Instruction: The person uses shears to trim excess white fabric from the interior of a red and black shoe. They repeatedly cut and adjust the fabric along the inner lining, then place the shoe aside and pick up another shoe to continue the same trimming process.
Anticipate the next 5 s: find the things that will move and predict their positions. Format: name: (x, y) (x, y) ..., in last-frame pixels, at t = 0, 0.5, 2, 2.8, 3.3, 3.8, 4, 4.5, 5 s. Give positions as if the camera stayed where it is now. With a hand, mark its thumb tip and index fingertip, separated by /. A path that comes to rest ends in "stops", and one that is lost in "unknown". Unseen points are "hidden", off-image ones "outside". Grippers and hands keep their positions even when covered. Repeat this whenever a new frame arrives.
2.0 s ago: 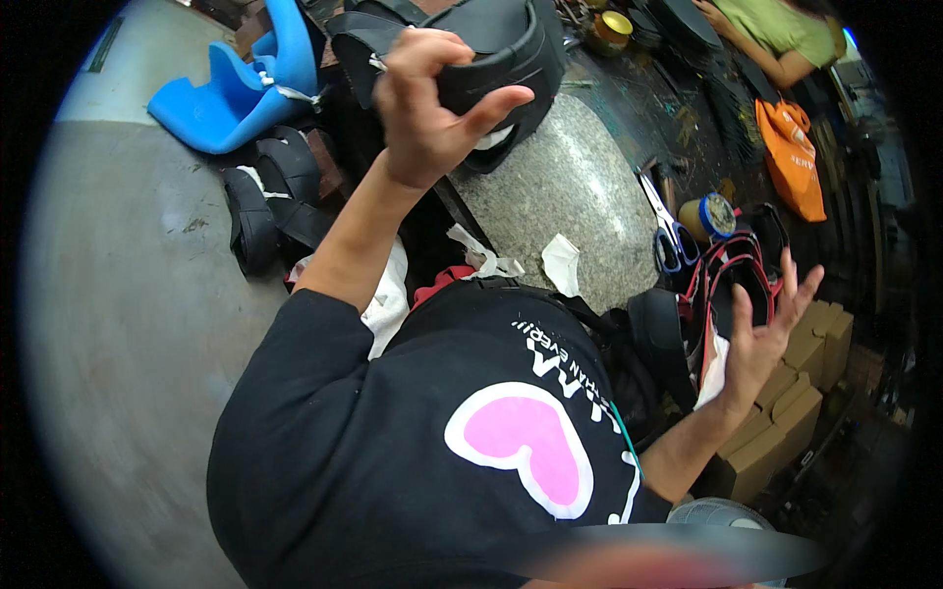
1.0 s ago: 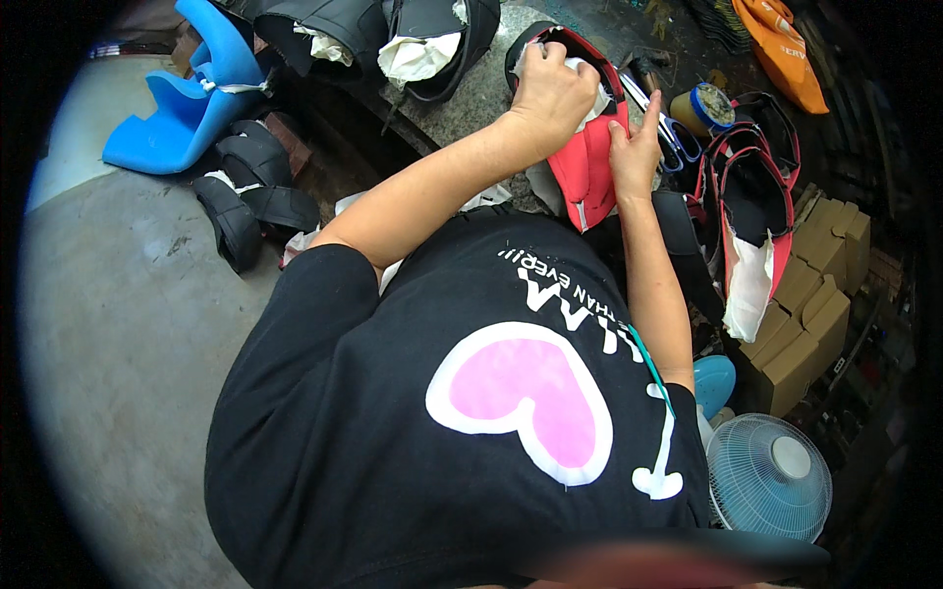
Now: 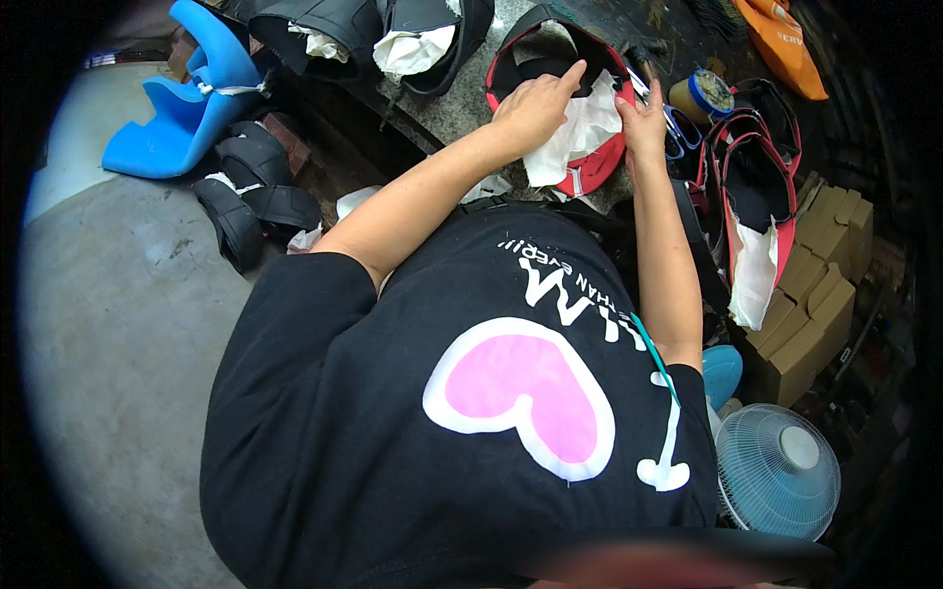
left hand: (559, 112)/(579, 67) (582, 158)/(569, 66) (527, 104)/(515, 82) (595, 94)/(603, 79) (587, 130)/(586, 67) (586, 95)/(590, 77) (588, 103)/(590, 90) (599, 101)/(592, 87) (584, 84)/(578, 80)
right hand: (613, 97)/(655, 80) (603, 118)/(655, 79) (578, 134)/(572, 94) (595, 133)/(603, 94) (604, 103)/(636, 73) (619, 99)/(639, 79) (612, 105)/(627, 83) (603, 101)/(632, 77) (598, 101)/(634, 67)

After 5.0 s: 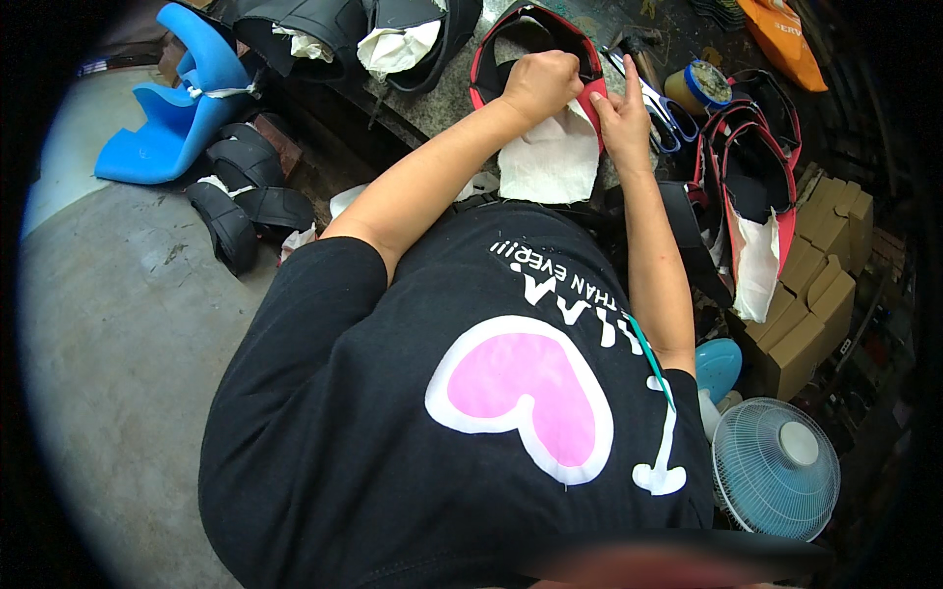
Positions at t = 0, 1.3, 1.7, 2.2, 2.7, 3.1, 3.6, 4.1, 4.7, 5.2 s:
left hand: (577, 76)/(570, 72) (576, 89)/(573, 82) (572, 83)/(569, 76) (573, 80)/(570, 76) (585, 86)/(576, 78) (590, 77)/(580, 69) (582, 87)/(580, 71) (590, 97)/(582, 71) (589, 82)/(585, 78) (586, 89)/(579, 83)
right hand: (591, 94)/(629, 59) (580, 91)/(621, 56) (580, 95)/(613, 59) (578, 92)/(616, 57) (603, 85)/(633, 65) (605, 80)/(638, 54) (602, 100)/(610, 108) (603, 100)/(619, 100) (587, 126)/(586, 109) (592, 126)/(588, 104)

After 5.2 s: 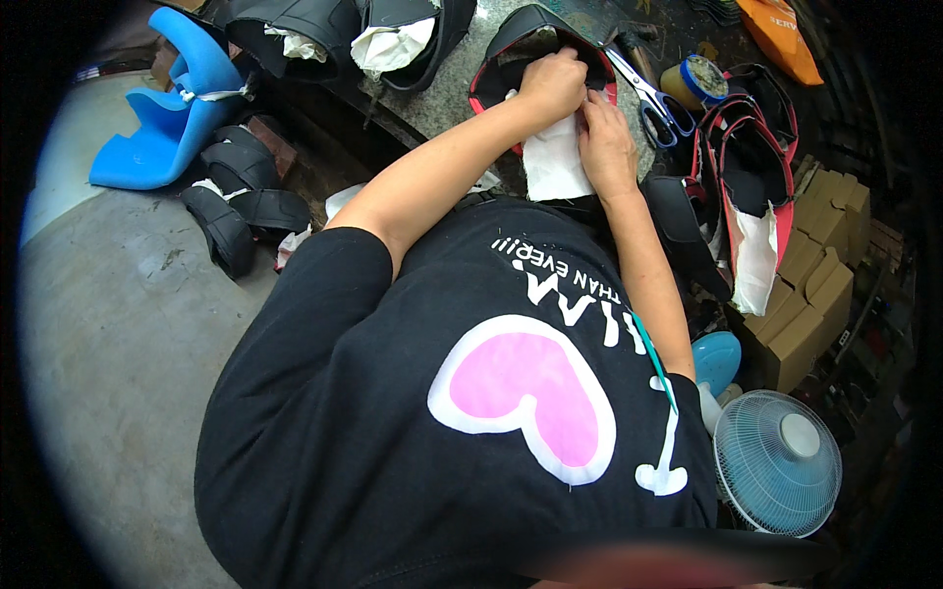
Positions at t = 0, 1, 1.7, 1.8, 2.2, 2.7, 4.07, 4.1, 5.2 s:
left hand: (582, 85)/(574, 78) (577, 105)/(586, 100) (689, 99)/(700, 73) (705, 99)/(711, 61) (713, 87)/(699, 43) (645, 53)/(648, 37) (579, 67)/(573, 62) (579, 67)/(573, 62) (539, 103)/(545, 89)
right hand: (588, 122)/(583, 99) (598, 87)/(620, 80) (746, 126)/(744, 109) (745, 127)/(740, 108) (713, 103)/(705, 91) (725, 118)/(714, 96) (564, 109)/(590, 77) (567, 108)/(594, 78) (596, 110)/(588, 84)

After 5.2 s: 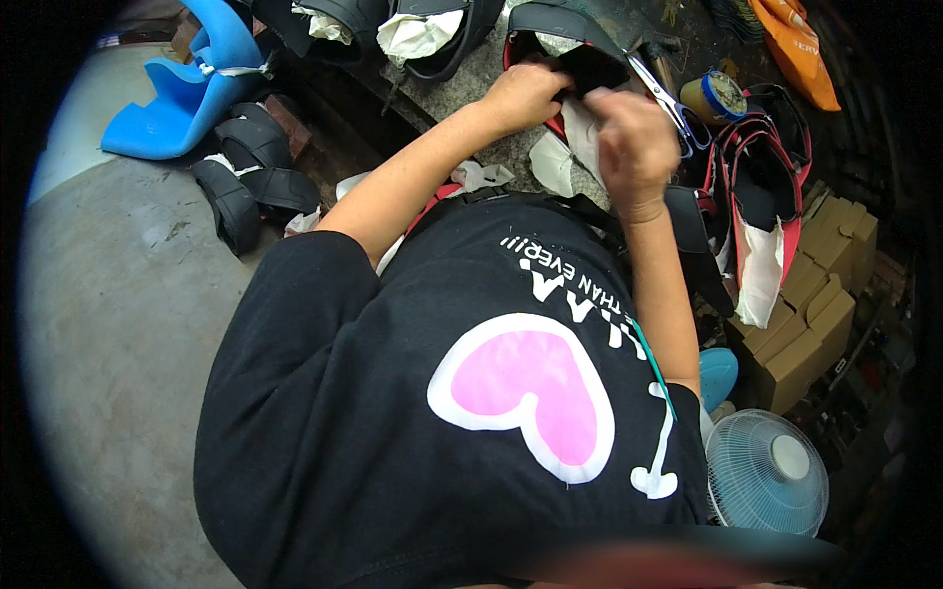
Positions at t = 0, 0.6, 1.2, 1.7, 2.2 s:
red and black shoe upper with white fabric lining: (575, 88) (602, 89) stops
left hand: (558, 104)/(566, 91) (569, 95)/(575, 88) (600, 96)/(603, 84) (594, 90)/(593, 78) (589, 92)/(594, 81)
right hand: (616, 115)/(611, 88) (586, 114)/(604, 81) (619, 101)/(634, 72) (605, 110)/(633, 74) (606, 112)/(637, 74)

